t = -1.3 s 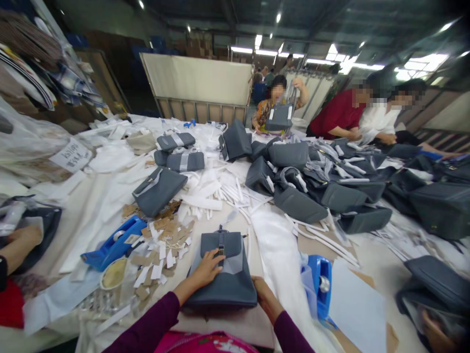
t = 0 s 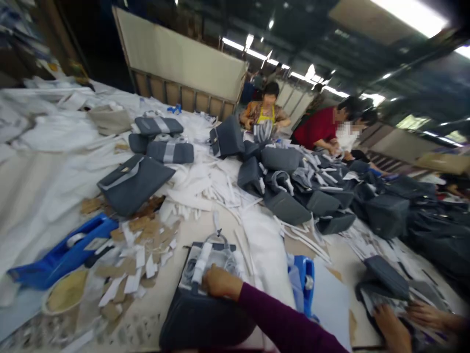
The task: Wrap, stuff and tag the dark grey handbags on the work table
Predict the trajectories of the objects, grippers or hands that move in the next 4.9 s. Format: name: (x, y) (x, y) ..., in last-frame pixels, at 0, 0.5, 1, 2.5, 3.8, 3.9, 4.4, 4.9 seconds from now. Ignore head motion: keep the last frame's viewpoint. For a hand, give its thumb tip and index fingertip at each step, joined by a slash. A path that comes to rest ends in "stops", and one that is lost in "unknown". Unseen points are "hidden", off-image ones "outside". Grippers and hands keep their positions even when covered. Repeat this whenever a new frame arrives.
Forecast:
dark grey handbag with wrapped straps: (206, 299) (202, 306) (210, 303) (209, 325) (215, 322) (215, 321) (210, 323) (204, 314)
right hand: (204, 299)/(203, 300) (203, 299)/(198, 302) (240, 331)/(248, 294) (246, 325)/(254, 300) (251, 310)/(248, 294) (248, 310)/(246, 298) (240, 306)/(238, 303) (240, 304)/(240, 307)

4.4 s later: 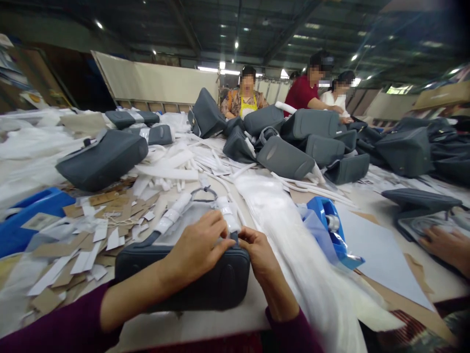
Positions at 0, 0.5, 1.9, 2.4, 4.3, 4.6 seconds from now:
dark grey handbag with wrapped straps: (185, 260) (183, 258) (153, 275) (153, 278) (199, 263) (192, 272)
left hand: (232, 244)/(225, 241) (233, 264)/(223, 248) (121, 297)/(124, 266) (126, 296)/(129, 258) unknown
right hand: (231, 238)/(229, 237) (236, 244)/(237, 247) (184, 273)/(183, 249) (173, 282)/(171, 261) (255, 250)/(247, 249) (236, 251)/(243, 226)

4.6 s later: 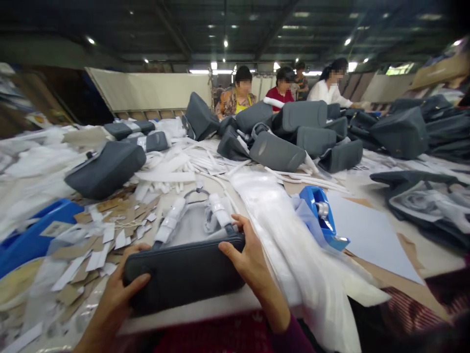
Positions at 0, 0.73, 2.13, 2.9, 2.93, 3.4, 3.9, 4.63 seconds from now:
dark grey handbag with wrapped straps: (187, 260) (190, 259) (197, 255) (200, 254) (201, 254) (196, 255) stops
right hand: (227, 239)/(234, 218) (221, 229)/(231, 218) (176, 256)/(180, 235) stops

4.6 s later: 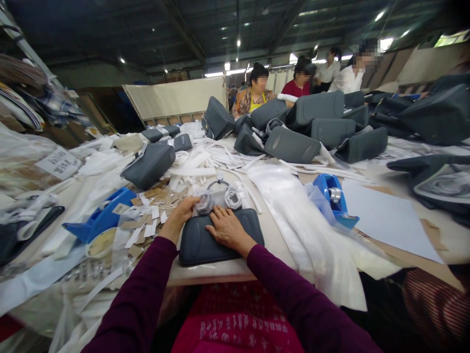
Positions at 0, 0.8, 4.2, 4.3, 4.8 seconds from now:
dark grey handbag with wrapped straps: (220, 229) (219, 231) hidden (209, 222) (207, 219)
brown cardboard hang tag: hidden hidden (166, 179) (179, 173) (255, 199)
left hand: (205, 200)/(204, 198) (206, 205)/(210, 205) unknown
right hand: (207, 228)/(211, 215) (206, 228)/(211, 218) (169, 160)/(168, 153) (185, 155)/(184, 147) (232, 170)/(235, 173)

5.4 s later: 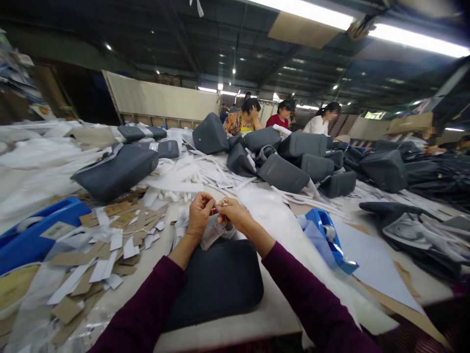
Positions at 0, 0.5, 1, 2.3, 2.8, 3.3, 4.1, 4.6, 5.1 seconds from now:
brown cardboard hang tag: (224, 221) (213, 224) (224, 227) hidden hidden hidden (222, 195) (217, 200) (216, 203)
left hand: (216, 200)/(212, 200) (213, 203)/(217, 194) (202, 195)/(198, 199) (212, 212)/(219, 208) unknown
right hand: (213, 208)/(219, 208) (213, 204)/(219, 202) (215, 210)/(215, 204) (226, 203)/(228, 202) (223, 204)/(220, 205) unknown

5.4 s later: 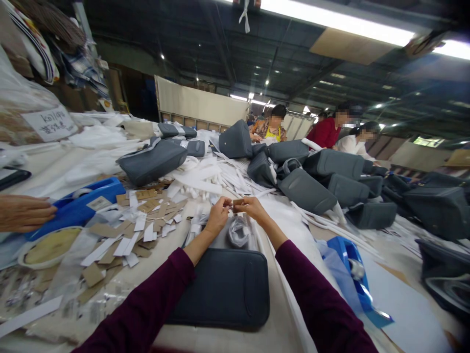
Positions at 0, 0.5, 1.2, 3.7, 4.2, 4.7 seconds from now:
dark grey handbag with wrapped straps: (220, 278) (221, 278) (221, 278) (212, 280) (209, 280) (206, 276)
brown cardboard hang tag: (239, 205) (254, 205) (262, 213) (251, 220) stops
left hand: (229, 208)/(233, 205) (232, 215)/(242, 213) (225, 213)/(232, 214) (224, 218)/(226, 219) stops
right hand: (236, 208)/(236, 206) (255, 205)/(255, 204) (259, 212)/(260, 207) (255, 201)/(255, 198) unknown

